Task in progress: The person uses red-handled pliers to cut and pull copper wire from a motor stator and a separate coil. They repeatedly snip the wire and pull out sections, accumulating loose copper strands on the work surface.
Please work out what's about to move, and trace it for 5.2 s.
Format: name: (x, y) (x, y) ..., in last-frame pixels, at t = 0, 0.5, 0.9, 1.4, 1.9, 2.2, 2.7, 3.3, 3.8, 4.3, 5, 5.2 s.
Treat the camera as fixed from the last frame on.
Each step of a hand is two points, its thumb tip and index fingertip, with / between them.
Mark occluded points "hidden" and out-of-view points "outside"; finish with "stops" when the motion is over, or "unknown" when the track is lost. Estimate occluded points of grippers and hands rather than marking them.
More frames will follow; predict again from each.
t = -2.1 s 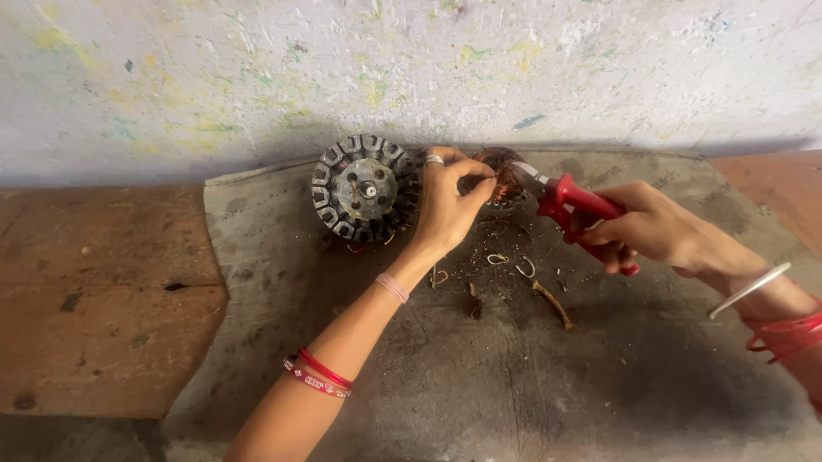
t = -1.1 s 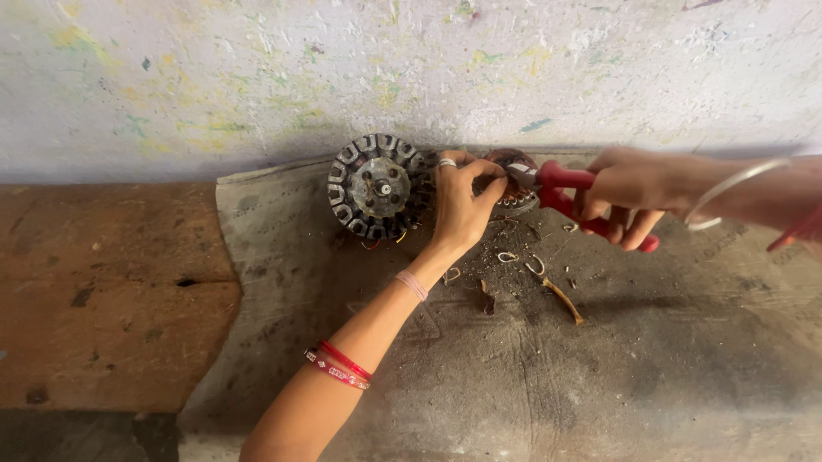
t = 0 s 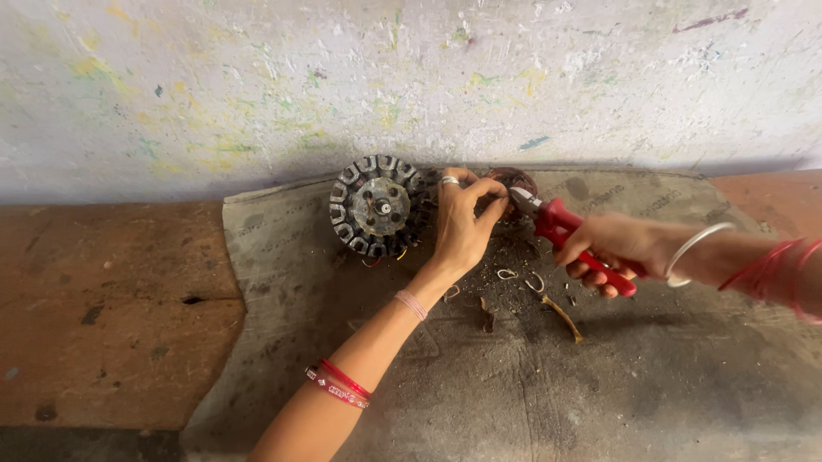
red-handled pliers: (565, 231) (594, 153) (575, 202) (618, 213) stops
left hand: (505, 203)/(501, 200) (510, 204)/(498, 200) (499, 197)/(498, 197) (505, 203)/(500, 197) (509, 225)/(502, 210) (505, 226)/(497, 220) (501, 220)/(495, 184) (490, 195)/(489, 179) (690, 371)/(745, 347) (691, 399)/(720, 385) (662, 378)/(691, 351) (588, 257)/(588, 204)
right hand: (559, 258)/(562, 261) (571, 175)/(575, 189) (548, 204)/(573, 192) (523, 198)/(515, 184) (522, 213)/(514, 167) (526, 229)/(522, 186) (568, 164)/(552, 178) (551, 173)/(542, 160) (469, 149)/(470, 148) (473, 156)/(473, 156) (471, 163)/(468, 160) (484, 151)/(479, 151)

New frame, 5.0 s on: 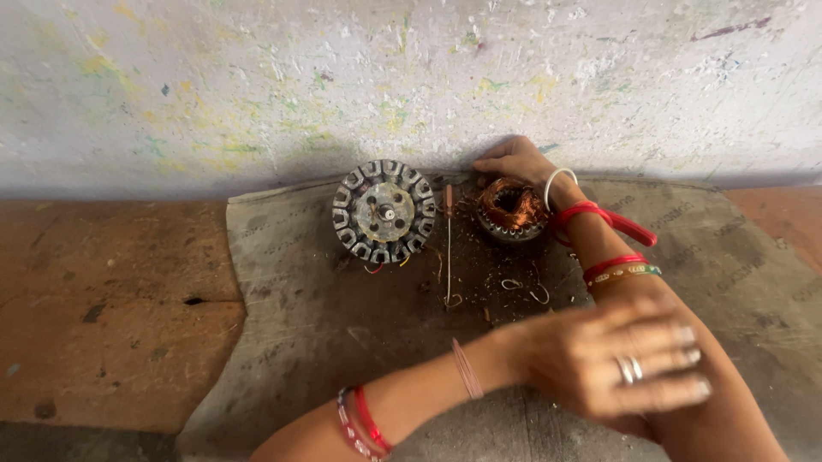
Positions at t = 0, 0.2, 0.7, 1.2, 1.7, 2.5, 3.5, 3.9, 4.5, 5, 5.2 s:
red-handled pliers: (622, 226) (622, 226) (622, 226) (622, 226) (622, 226) (622, 226) (622, 226) (622, 226) (588, 228) (590, 227) (594, 212)
small stator with copper windings: (511, 209) (511, 209) (530, 211) (530, 210) (533, 215) (532, 216) (528, 222) stops
left hand: (671, 405)/(703, 378) (597, 273)/(600, 218) (528, 229)/(516, 214) (535, 227)/(519, 219) (521, 209)/(515, 208) (515, 207)/(510, 204) (512, 214)/(510, 215) (513, 206)/(510, 206) (507, 200)/(510, 203) (515, 205)/(512, 209) (511, 203)/(509, 199)
right hand: (480, 167)/(477, 163) (494, 156)/(488, 154) (546, 225)/(521, 183) (565, 170)/(570, 154) (585, 157)/(577, 153) (574, 173)/(564, 161) (528, 202)/(540, 157) (538, 187)/(543, 158) (572, 231)/(573, 182) (568, 242)/(577, 196) (574, 220)/(591, 188)

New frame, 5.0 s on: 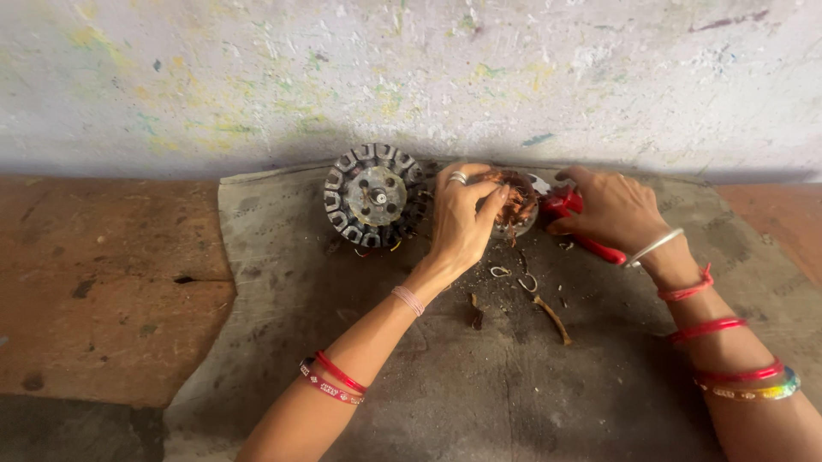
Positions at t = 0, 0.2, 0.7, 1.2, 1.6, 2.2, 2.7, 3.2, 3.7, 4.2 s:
red-handled pliers: (575, 216) (581, 200) (553, 161) (599, 168) (596, 171) (585, 177) (587, 162) (577, 149) (592, 152) (571, 168)
left hand: (504, 193)/(500, 197) (499, 191)/(498, 187) (523, 205)/(511, 193) (515, 210)/(506, 204) (501, 185)/(495, 191) (522, 215)/(508, 206) (495, 180)/(498, 179) (513, 189)/(508, 188) (489, 178)/(491, 167) (496, 195)/(498, 170)
right hand: (554, 232)/(565, 186) (561, 209)/(579, 178) (584, 133)/(538, 136) (607, 140)/(581, 136) (602, 152)/(580, 141) (589, 160)/(565, 155) (572, 171)/(574, 145) (555, 162)/(556, 142) (573, 161)/(573, 151) (552, 175)/(550, 162)

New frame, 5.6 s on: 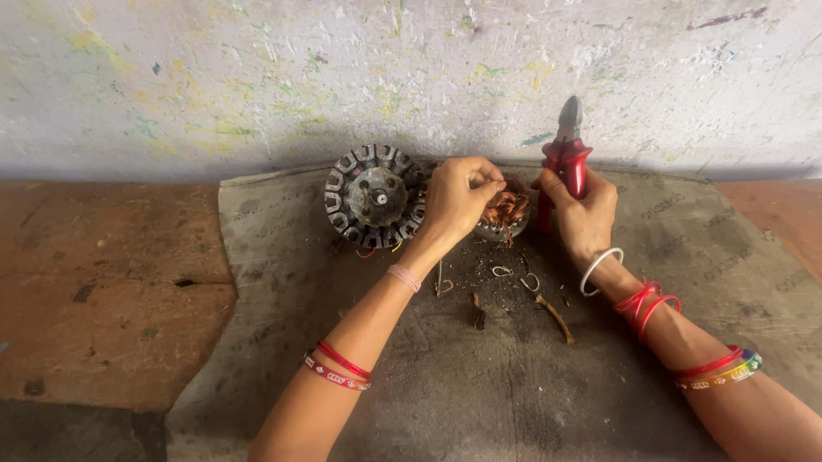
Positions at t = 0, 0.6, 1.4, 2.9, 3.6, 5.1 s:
red-handled pliers: (565, 159) (563, 160) (577, 157) (570, 160) (560, 160) (540, 175)
small stator with copper windings: (503, 209) (501, 208) (502, 209) (486, 214) (484, 206) (486, 206)
left hand: (498, 183)/(497, 184) (500, 172)/(490, 161) (513, 224)/(491, 197) (484, 196)/(480, 178) (480, 182)/(471, 175) (480, 178)/(471, 173)
right hand: (546, 172)/(546, 164) (551, 171)/(548, 170) (566, 166)/(557, 159) (561, 170)/(552, 162) (553, 169)/(543, 169) (537, 186)/(536, 191)

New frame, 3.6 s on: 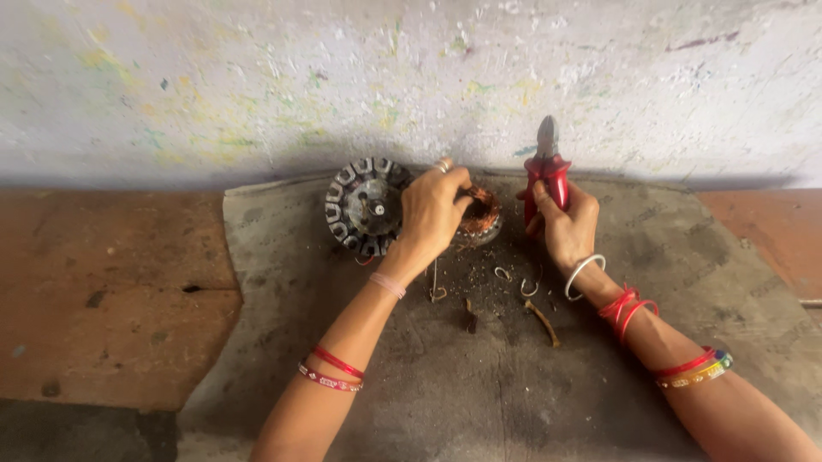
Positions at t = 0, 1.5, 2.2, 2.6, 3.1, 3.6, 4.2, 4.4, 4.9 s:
red-handled pliers: (546, 175) (527, 188) (554, 176) (549, 177) (528, 236) (524, 260) stops
left hand: (472, 194)/(463, 187) (472, 191)/(463, 187) (473, 201)/(466, 196) (476, 206)/(472, 197) (473, 227)/(475, 173) (473, 233)/(486, 161) (470, 231)/(483, 157) (469, 232)/(485, 160) (467, 230)/(494, 165)
right hand: (539, 184)/(531, 183) (525, 199)/(524, 203) (545, 184)/(538, 195) (544, 186)/(532, 189) (531, 230)/(523, 249) (532, 263)/(529, 280) (519, 255)/(520, 275) (519, 256)/(518, 272) (516, 261)/(516, 282)

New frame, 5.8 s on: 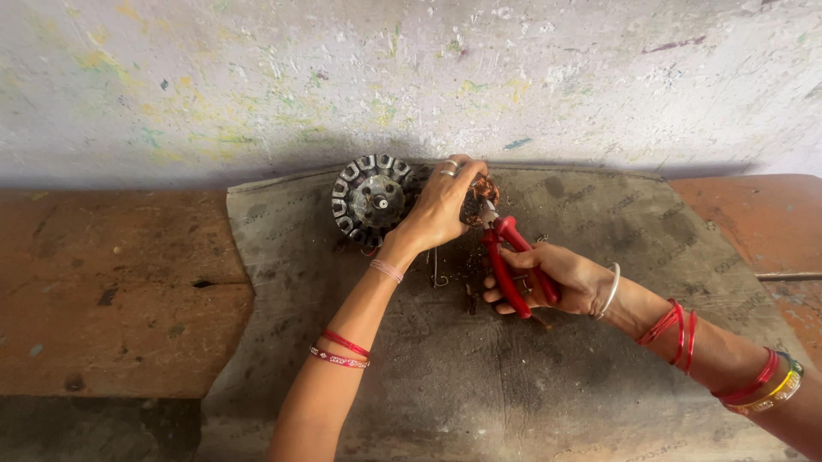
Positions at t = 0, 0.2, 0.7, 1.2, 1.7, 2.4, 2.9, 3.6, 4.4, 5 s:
red-handled pliers: (510, 249) (511, 250) (509, 251) (509, 252) (507, 247) (538, 266) stops
left hand: (458, 220)/(483, 175) (459, 221)/(483, 173) (457, 220)/(485, 171) (453, 214)/(487, 172) (470, 213)/(478, 168) (460, 199)/(458, 151) (468, 195)/(469, 168) (461, 173)/(454, 178) (453, 181)/(458, 179) (467, 188)/(460, 179)
right hand: (506, 250)/(492, 266) (504, 253)/(494, 265) (482, 260)/(482, 269) (488, 268)/(497, 270) (490, 276)/(513, 283) (486, 187)/(484, 170) (480, 182)/(484, 172) (501, 170)/(517, 159) (494, 169)/(502, 149) (474, 170)/(487, 152)

